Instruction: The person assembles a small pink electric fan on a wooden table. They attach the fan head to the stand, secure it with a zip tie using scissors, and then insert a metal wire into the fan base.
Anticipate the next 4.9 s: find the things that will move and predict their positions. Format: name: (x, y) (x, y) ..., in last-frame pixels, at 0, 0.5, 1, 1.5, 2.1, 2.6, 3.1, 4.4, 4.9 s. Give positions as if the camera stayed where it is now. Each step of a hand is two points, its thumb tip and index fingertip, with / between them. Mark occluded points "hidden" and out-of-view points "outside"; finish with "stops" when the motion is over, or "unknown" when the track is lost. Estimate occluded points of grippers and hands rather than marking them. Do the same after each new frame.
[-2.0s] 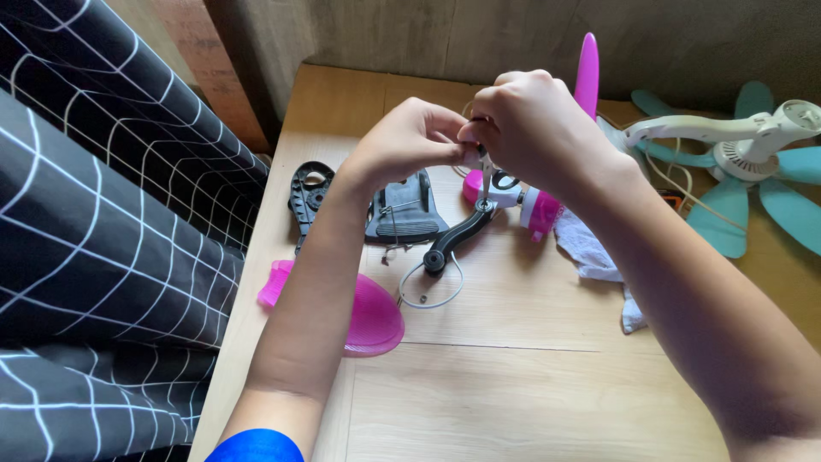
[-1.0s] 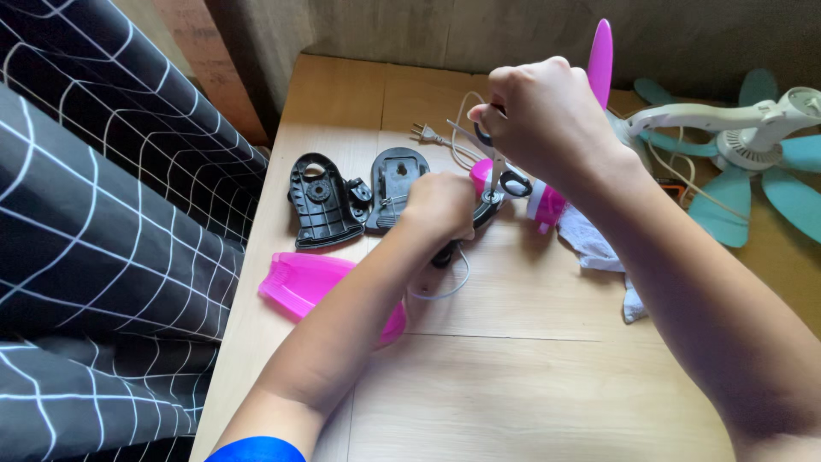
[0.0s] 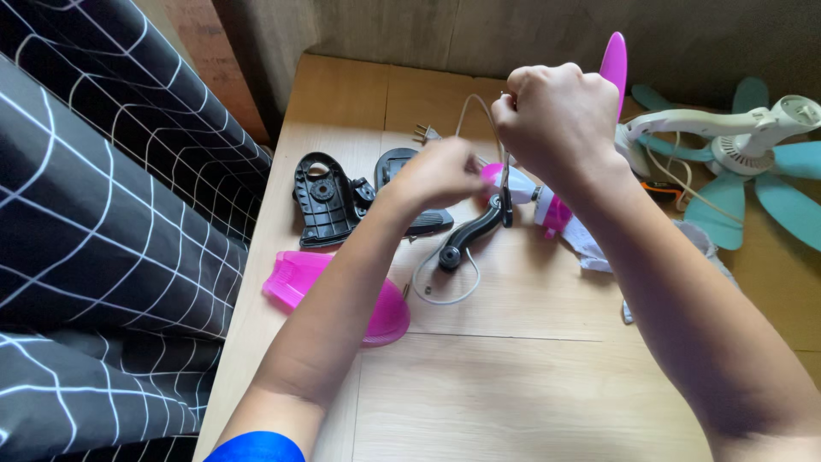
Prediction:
black-handled scissors: (505, 173) (512, 163) (518, 170) (519, 166) stops
left hand: (495, 192)/(476, 179) (530, 154)/(503, 150) (487, 245)/(487, 214) (492, 242)/(474, 222) (479, 227)/(459, 213) (478, 243)/(465, 230) (532, 194)/(507, 160) (491, 237)/(479, 204) (491, 237)/(479, 204)
right hand: (509, 98)/(519, 109) (524, 136)/(499, 108) (527, 132)/(511, 113) (530, 125)/(524, 106) (538, 136)/(548, 127) (538, 130)/(550, 130) (524, 135)/(540, 129) (516, 149)/(502, 123) (519, 152)/(510, 125)

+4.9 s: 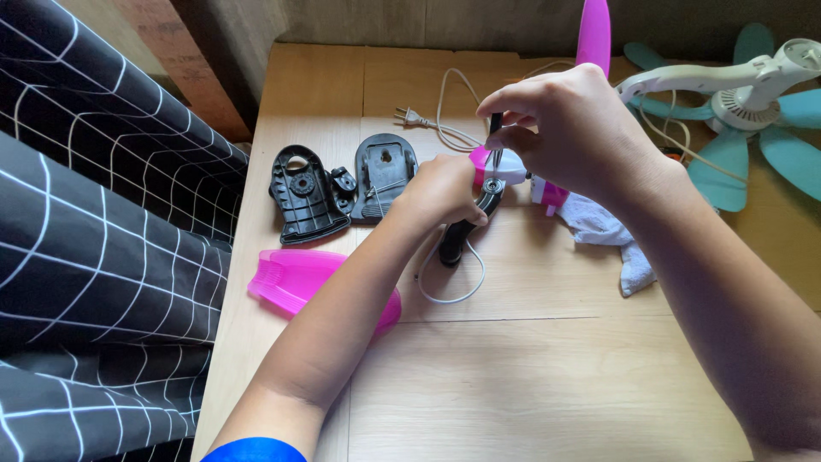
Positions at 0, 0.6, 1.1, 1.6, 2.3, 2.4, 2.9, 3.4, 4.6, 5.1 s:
black-handled scissors: (495, 149) (495, 153) (488, 161) (493, 152) (515, 151) (519, 153) (528, 161) (508, 147) (497, 152) (500, 152)
left hand: (478, 227)/(465, 194) (481, 228)/(463, 197) (479, 228)/(469, 194) (480, 228)/(466, 197) (478, 228)/(462, 198) (479, 227)/(461, 199) (490, 231)/(465, 207) (486, 201)/(473, 196) (467, 241)/(443, 231) (467, 241)/(445, 229)
right hand: (496, 139)/(485, 111) (481, 138)/(480, 108) (457, 133)/(470, 108) (458, 100)/(479, 93) (517, 86)/(551, 91) (528, 87)/(561, 95) (555, 99)/(579, 112) (493, 100)/(526, 80) (510, 111)/(542, 95) (508, 110)/(533, 93)

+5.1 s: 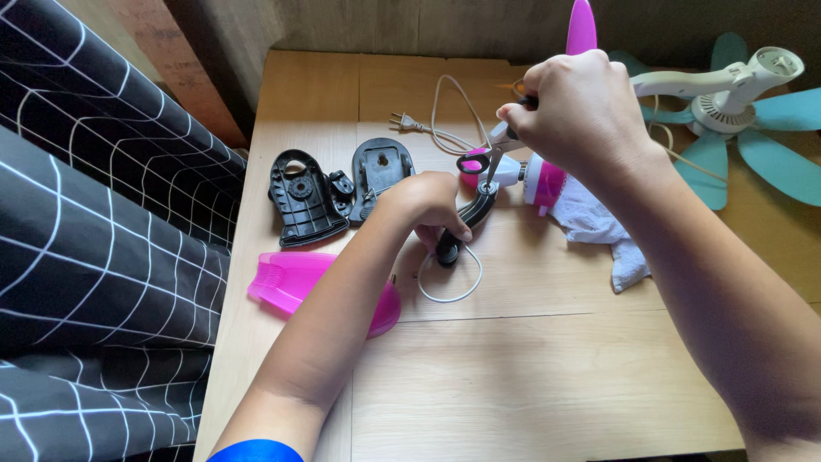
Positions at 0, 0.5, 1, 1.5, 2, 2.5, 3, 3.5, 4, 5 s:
black-handled scissors: (496, 150) (498, 150) (500, 152) (498, 156) (568, 159) (564, 261) (574, 260) stops
pink and white fan with black arm: (523, 172) (525, 175) (526, 177) (526, 182) (525, 173) (528, 159) (577, 126) (631, 184) (633, 154) (625, 164)
left hand: (464, 240)/(443, 229) (466, 240)/(445, 228) (466, 241)/(445, 229) (469, 241)/(449, 231) (472, 238)/(448, 221) (482, 204)/(463, 190) (519, 183)/(507, 167) (544, 213)/(539, 179) (554, 198)/(532, 186) (564, 183)/(548, 197)
right hand: (504, 110)/(528, 93) (505, 109)/(533, 114) (503, 120)/(534, 119) (504, 122)/(536, 126) (650, 118)/(649, 148) (589, 224)/(588, 237) (634, 184)/(631, 146) (718, 168)/(607, 166) (718, 195)/(683, 121) (617, 189)/(678, 159)

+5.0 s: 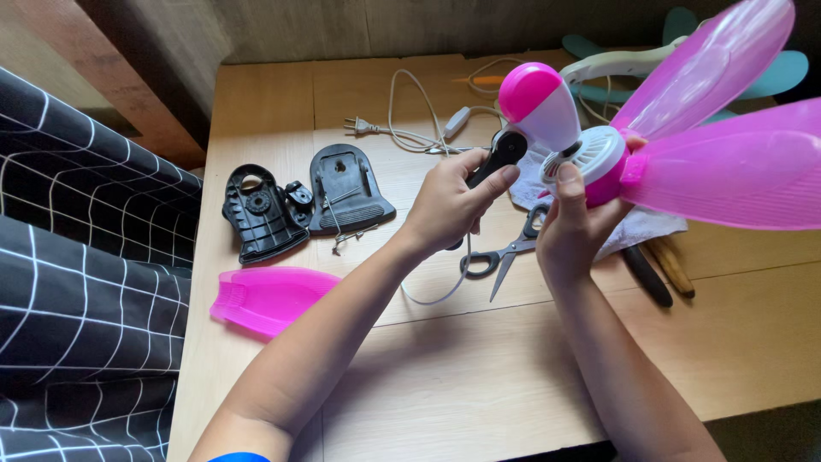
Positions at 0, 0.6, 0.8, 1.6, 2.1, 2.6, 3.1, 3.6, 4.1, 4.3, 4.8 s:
pink and white fan with black arm: (573, 146) (568, 145) (573, 146) (486, 53) (518, 64) (583, 150) (630, 138) (594, 137) (584, 159) (574, 154) (566, 164)
left hand: (514, 171)/(504, 186) (508, 179)/(493, 193) (508, 188)/(497, 200) (447, 123)/(463, 141) (466, 142)/(478, 150) (513, 200)/(512, 190) (492, 203)/(495, 190) (484, 192)/(488, 191) (487, 195)/(487, 190) (475, 192)/(474, 186) (405, 151)/(406, 141)
right hand: (568, 172)/(626, 137) (553, 175)/(614, 131) (561, 175)/(617, 134) (452, 241)/(463, 242) (520, 192)/(529, 143) (682, 164)/(608, 131) (713, 158)/(656, 128) (640, 157)/(620, 133) (610, 155)/(628, 129) (602, 163)/(617, 145) (591, 182)/(594, 180)

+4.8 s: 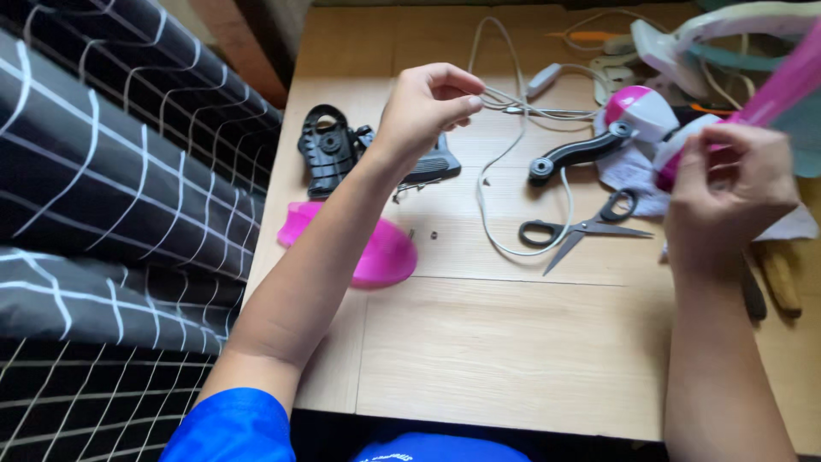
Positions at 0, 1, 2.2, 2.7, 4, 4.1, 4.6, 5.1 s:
bent metal wire spring: (403, 190) (403, 190) (366, 150) (463, 234) (467, 264) stops
small metal screw: hidden (379, 212) (379, 212) hidden (413, 200) (412, 199) (446, 187) (480, 176)
left hand: (477, 102)/(479, 92) (318, 134)/(324, 133) (385, 177)/(383, 172) (462, 229)/(465, 219) (407, 194)/(409, 186) (407, 190)/(410, 184) (465, 175)/(468, 176) (465, 177)/(467, 168)
right hand: (696, 150)/(701, 147) (489, 227)/(504, 229) (537, 210)/(554, 201) (453, 245)/(452, 215) (486, 186)/(482, 179) (478, 193)/(477, 182) (475, 193)/(478, 187) (482, 193)/(489, 182)

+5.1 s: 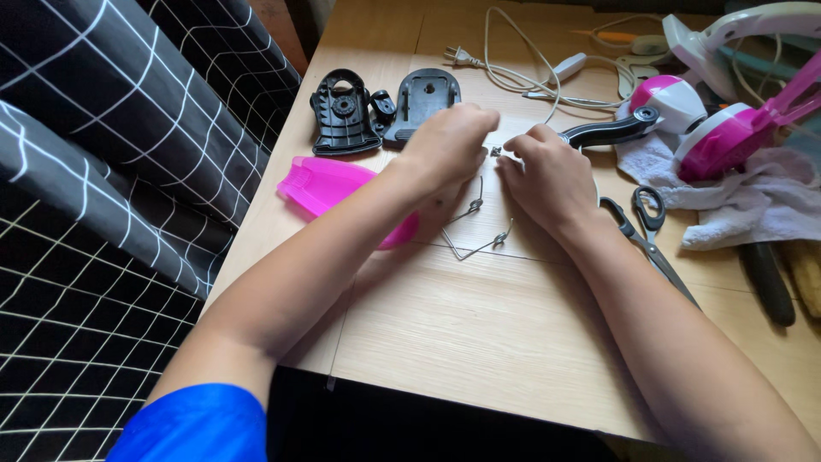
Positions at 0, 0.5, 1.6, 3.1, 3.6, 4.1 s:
black ribbed clamp half: (343, 113) (343, 113) (343, 113) (338, 90) (305, 66) (302, 70)
bent metal wire spring: (476, 228) (481, 222) (523, 222) (509, 218) stops
left hand: (484, 144)/(486, 134) (439, 195)/(428, 190) (495, 171)/(500, 166) (310, 89)/(308, 84) (282, 65)/(287, 57) (292, 78)/(302, 73)
right hand: (500, 161)/(507, 153) (488, 193)/(488, 175) (555, 197)/(554, 191) (485, 150)/(483, 138) (361, 99)/(361, 77) (348, 120)/(348, 111)

